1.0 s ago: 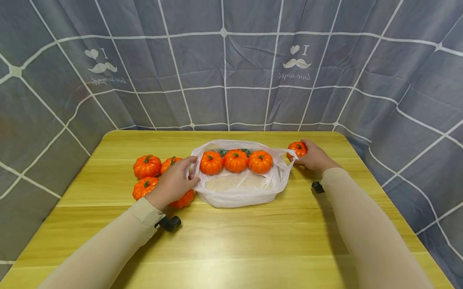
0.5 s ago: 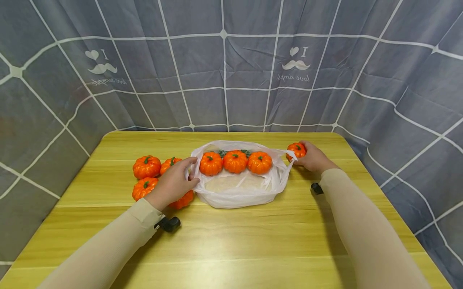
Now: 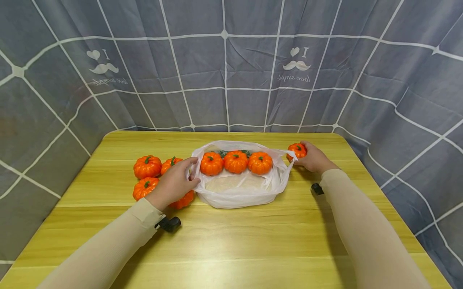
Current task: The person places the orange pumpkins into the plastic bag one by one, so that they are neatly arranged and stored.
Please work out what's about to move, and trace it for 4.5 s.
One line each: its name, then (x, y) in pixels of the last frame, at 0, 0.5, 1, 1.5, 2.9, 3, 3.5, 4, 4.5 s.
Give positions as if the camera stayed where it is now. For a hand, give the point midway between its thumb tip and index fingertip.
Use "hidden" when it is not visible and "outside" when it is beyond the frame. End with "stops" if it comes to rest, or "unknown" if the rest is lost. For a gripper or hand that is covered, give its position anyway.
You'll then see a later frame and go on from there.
small orange pumpkin: (297, 151) (297, 151) (306, 139) (299, 125) (219, 174) (218, 176) (216, 181) (217, 183) (218, 184)
right hand: (296, 152) (295, 151) (303, 137) (296, 122) (213, 173) (213, 175) (212, 180) (214, 182) (217, 184)

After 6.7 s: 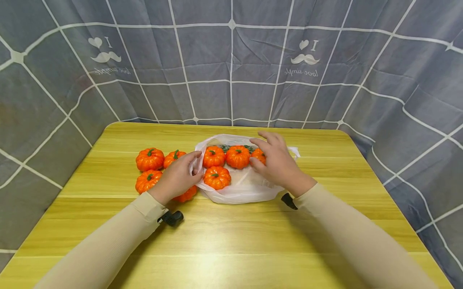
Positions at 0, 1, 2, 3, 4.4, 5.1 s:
small orange pumpkin: (148, 181) (148, 181) (148, 181) (152, 184) (151, 185) (149, 171)
left hand: (199, 162) (199, 162) (198, 162) (154, 181) (152, 184) (149, 170)
right hand: (248, 150) (278, 155) stops

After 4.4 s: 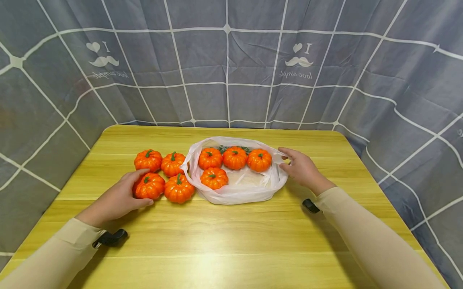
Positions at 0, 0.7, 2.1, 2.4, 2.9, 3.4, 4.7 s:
small orange pumpkin: (149, 186) (147, 173) (237, 165) (239, 169) (241, 170) (243, 176) (242, 179)
left hand: (150, 186) (147, 172) (237, 163) (239, 168) (240, 169) (241, 174) (241, 177)

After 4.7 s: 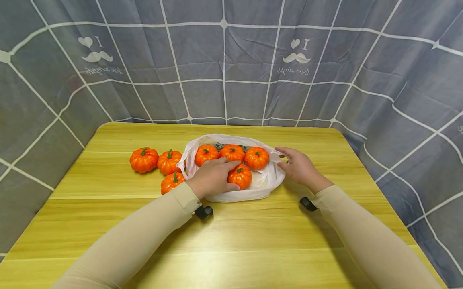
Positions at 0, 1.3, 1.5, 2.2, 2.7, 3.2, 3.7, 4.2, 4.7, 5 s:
left hand: (238, 175) (223, 165) (210, 168) (174, 178) (176, 185) stops

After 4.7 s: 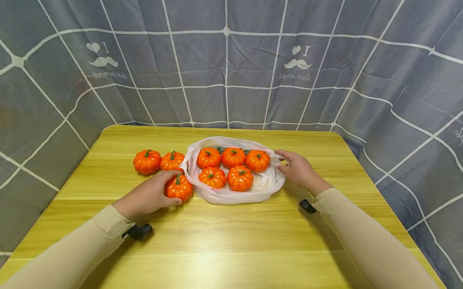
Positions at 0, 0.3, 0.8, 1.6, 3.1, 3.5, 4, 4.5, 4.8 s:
small orange pumpkin: (179, 188) (179, 190) (168, 179) (229, 167) (268, 174) (268, 175) (267, 178) stops
left hand: (179, 187) (178, 189) (169, 180) (231, 166) (269, 173) (267, 174) (266, 176) stops

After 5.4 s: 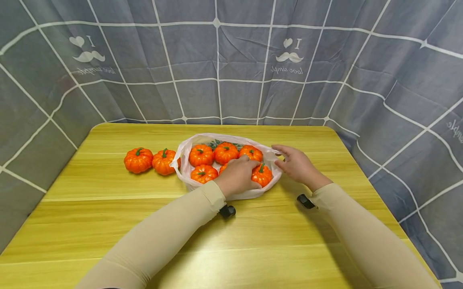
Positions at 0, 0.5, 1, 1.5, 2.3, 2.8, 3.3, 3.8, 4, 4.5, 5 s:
left hand: (259, 175) (258, 174) (258, 174) (246, 164) (167, 142) (142, 147) (142, 155) stops

